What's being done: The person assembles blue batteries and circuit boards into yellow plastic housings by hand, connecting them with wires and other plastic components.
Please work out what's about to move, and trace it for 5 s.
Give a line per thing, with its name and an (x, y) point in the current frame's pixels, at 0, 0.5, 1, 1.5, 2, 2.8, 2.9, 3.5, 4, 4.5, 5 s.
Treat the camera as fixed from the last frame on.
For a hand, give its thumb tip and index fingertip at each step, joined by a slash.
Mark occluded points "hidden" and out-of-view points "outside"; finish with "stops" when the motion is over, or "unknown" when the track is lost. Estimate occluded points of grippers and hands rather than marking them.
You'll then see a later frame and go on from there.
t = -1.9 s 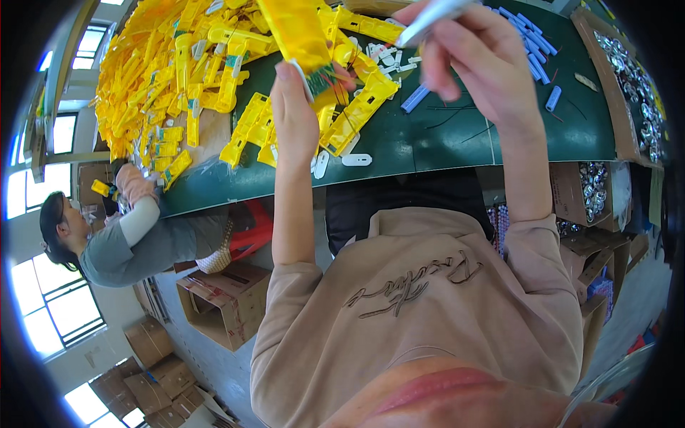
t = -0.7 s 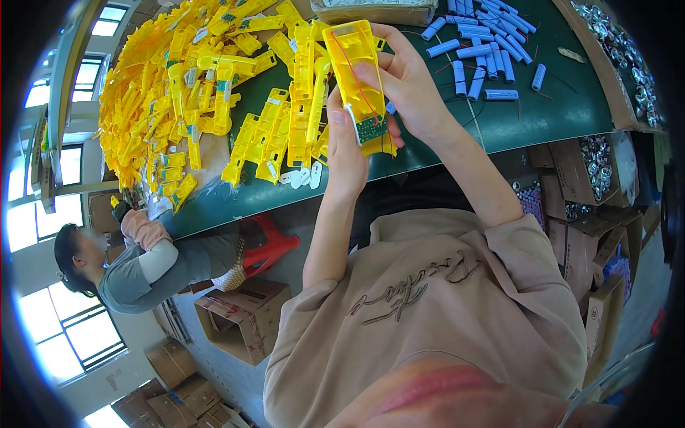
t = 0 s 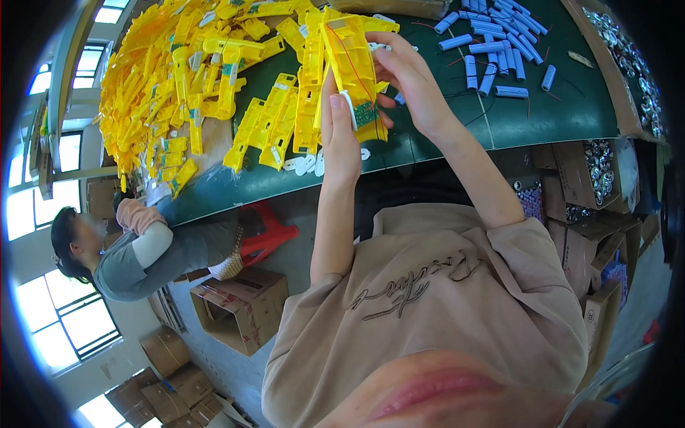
yellow plastic housing with circuit board: (353, 73) (326, 71) (322, 64) (307, 61) (322, 65) (323, 49) (323, 49) (316, 54) (304, 57) (333, 60) (347, 62)
blue battery with wires: (400, 97) (400, 97) (400, 97) (400, 97) (400, 97) (400, 97) (400, 97) (400, 97) (393, 87) (325, 38) (363, 39)
left hand: (332, 91)/(342, 63) (311, 95)/(313, 73) (310, 85)/(309, 61) (299, 82)/(302, 60) (320, 90)/(317, 72) (328, 73)/(318, 56) (330, 72)/(320, 55) (323, 67)/(323, 55) (313, 71)/(320, 56) (344, 81)/(343, 59) (363, 89)/(355, 74)
right hand: (367, 59)/(360, 42) (339, 89)/(344, 85) (344, 84)/(352, 80) (333, 89)/(337, 85) (336, 86)/(345, 89) (340, 91)/(343, 83) (341, 90)/(344, 83) (357, 78)/(357, 71) (417, 96)/(411, 86) (366, 47)/(364, 20) (354, 56)/(353, 40)

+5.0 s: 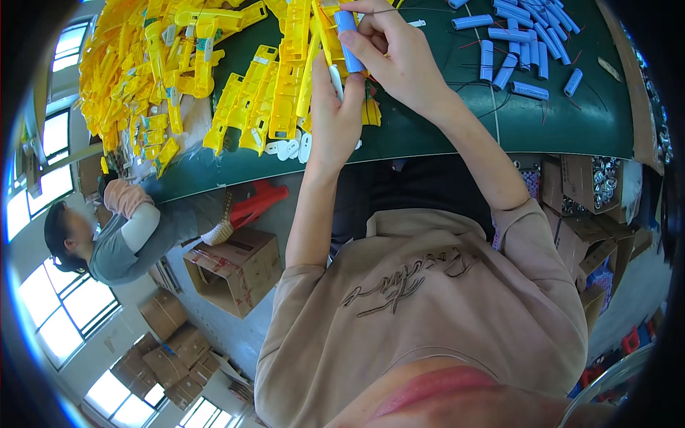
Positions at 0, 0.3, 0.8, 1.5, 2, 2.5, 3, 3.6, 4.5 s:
yellow plastic housing with circuit board: (336, 45) (336, 50) (298, 72) outside outside outside hidden hidden hidden
yellow plastic housing with circuit board: (203, 56) (203, 56) (203, 56) (203, 56) (202, 49) (185, 72) (250, 15) (236, 27) (175, 84)
blue battery with wires: (350, 42) (347, 45) (314, 62) outside outside hidden hidden hidden hidden
white wired plastic component: hidden hidden hidden hidden hidden hidden hidden (355, 130) (348, 117)
left hand: (357, 71)/(348, 51) (357, 74)/(346, 53) (330, 90)/(324, 67) (254, 100)/(238, 78) (207, 70)/(189, 67) (167, 85)/(179, 74) (207, 29)/(260, 0) (194, 75)/(247, 14) (161, 116)/(194, 60)
right hand: (347, 34)/(347, 13) (341, 42)/(340, 22) (304, 66)/(312, 18) outside unknown

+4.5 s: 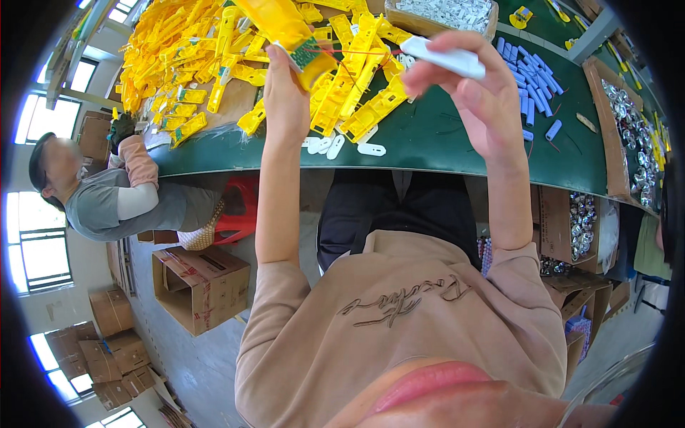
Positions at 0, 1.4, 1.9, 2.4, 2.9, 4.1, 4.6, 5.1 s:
yellow plastic housing with circuit board: (287, 34) (406, 126) (391, 116) (361, 103) (356, 99) (359, 76) (369, 81) (360, 89)
blue battery with wires: (489, 108) (489, 108) (489, 108) (489, 108) (489, 108) (489, 108) (491, 107) (450, 100)
white wired plastic component: (443, 58) (401, 101) hidden hidden hidden hidden hidden hidden
left hand: (265, 48)/(304, 29) (375, 136)/(391, 144) (358, 125)/(392, 131) (341, 122)/(353, 103) (341, 118)/(348, 99) (361, 96)/(355, 77) (368, 96)/(365, 79) (361, 106)/(359, 87)
right hand: (451, 72)/(429, 41) (431, 73)/(403, 86) (393, 103)/(397, 76) (374, 117)/(376, 110) (368, 115)/(371, 115) (369, 114)/(375, 109) (484, 102)/(492, 94) (460, 99)/(461, 89)

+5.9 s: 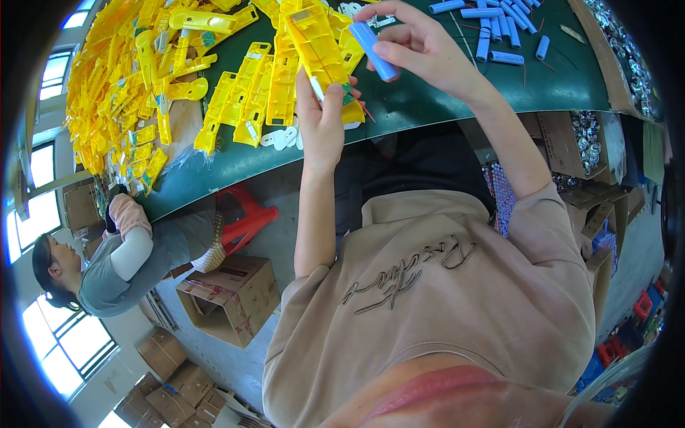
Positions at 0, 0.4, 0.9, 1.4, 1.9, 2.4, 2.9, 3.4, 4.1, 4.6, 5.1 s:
yellow plastic housing with circuit board: (322, 59) (329, 63) (340, 61) (324, 54) (317, 46) (351, 12) outside stops
yellow plastic housing with circuit board: (203, 21) (203, 21) (203, 21) (203, 21) (203, 21) (203, 21) (203, 21) (210, 23) (157, 9) (147, 51) (156, 53)
blue battery with wires: (374, 50) (338, 60) (346, 55) (329, 48) (317, 35) outside outside stops
white wired plastic component: hidden hidden hidden hidden hidden hidden hidden hidden (343, 57) (298, 104) (299, 9)
left hand: (334, 84)/(324, 60) (344, 90)/(335, 64) (353, 86)/(339, 58) (344, 79)/(339, 57) (331, 65)/(331, 47) (331, 61)/(305, 31) (232, 62)/(230, 47) (204, 34)/(213, 9) (102, 42)/outside (95, 82)/(126, 26) (114, 75)/(143, 29)
right hand: (375, 52)/(360, 33) (333, 63)/(330, 40) (334, 55)/(338, 18) (327, 47)/(322, 3) (317, 34)/(313, 2) outside outside outside (267, 7)/outside (276, 75)/(259, 87) outside

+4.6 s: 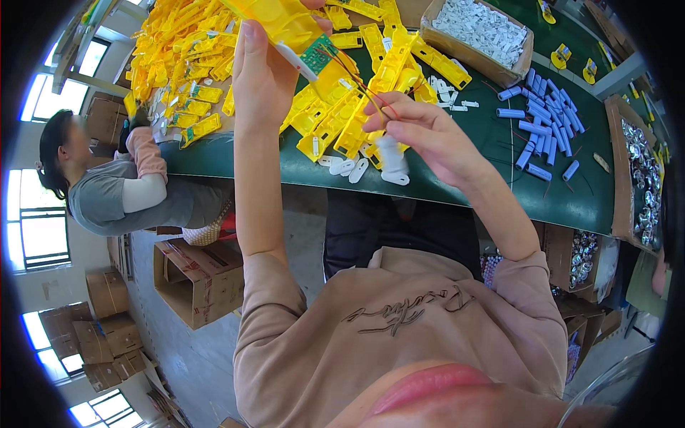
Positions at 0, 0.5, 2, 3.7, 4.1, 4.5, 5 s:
yellow plastic housing with circuit board: (300, 37) (300, 43) (353, 58) (425, 139) (410, 125) (417, 118) (416, 102)
white wired plastic component: (391, 154) (430, 89) (510, 126) hidden hidden hidden hidden
left hand: (239, 25)/outside (258, 34)/(293, 11) (321, 26)/(364, 21) (410, 110)/(434, 118) (387, 105)/(411, 96) (399, 111)/(406, 93) (403, 113)/(405, 95)
right hand: (388, 126)/(365, 124) (482, 87)/(472, 56) (504, 116)/(503, 92) (447, 127)/(449, 91) (442, 141)/(451, 118) (432, 145)/(438, 133) (455, 144)/(452, 132)

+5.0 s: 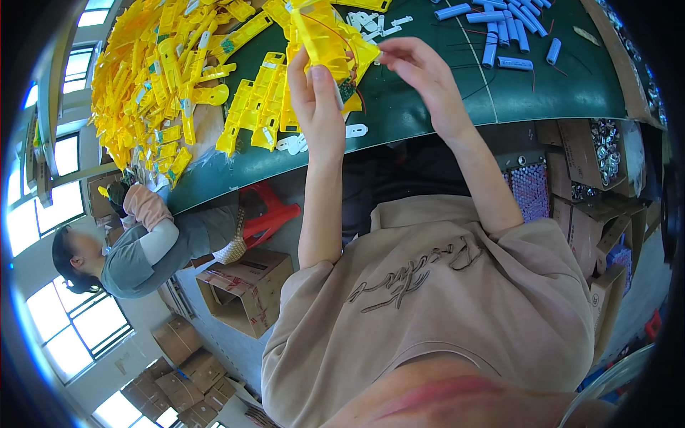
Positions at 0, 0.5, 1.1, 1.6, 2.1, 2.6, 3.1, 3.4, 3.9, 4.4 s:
yellow plastic housing with circuit board: (324, 48) (325, 51) (319, 51) (327, 35) (345, 31) (347, 36) (335, 40) (343, 46) (303, 21) (304, 29)
blue battery with wires: (453, 11) (453, 11) (453, 11) (453, 11) (449, 10) (353, 26) (339, 32) (345, 41) (302, 12) (303, 21)
left hand: (312, 67)/(310, 48) (324, 75)/(314, 53) (314, 74)/(316, 50) (344, 56)/(336, 34) (350, 52)/(351, 24) (364, 63)/(351, 31) (358, 69)/(335, 35) (360, 70)/(349, 40) (311, 38)/(314, 18) (312, 46)/(309, 24)
right hand: (385, 69)/(379, 58) (346, 75)/(359, 77) (342, 84)/(351, 81) (353, 74)/(363, 71) (450, 14)/(445, 1) (355, 21)/(350, 1) (338, 29)/outside (336, 39)/outside outside outside

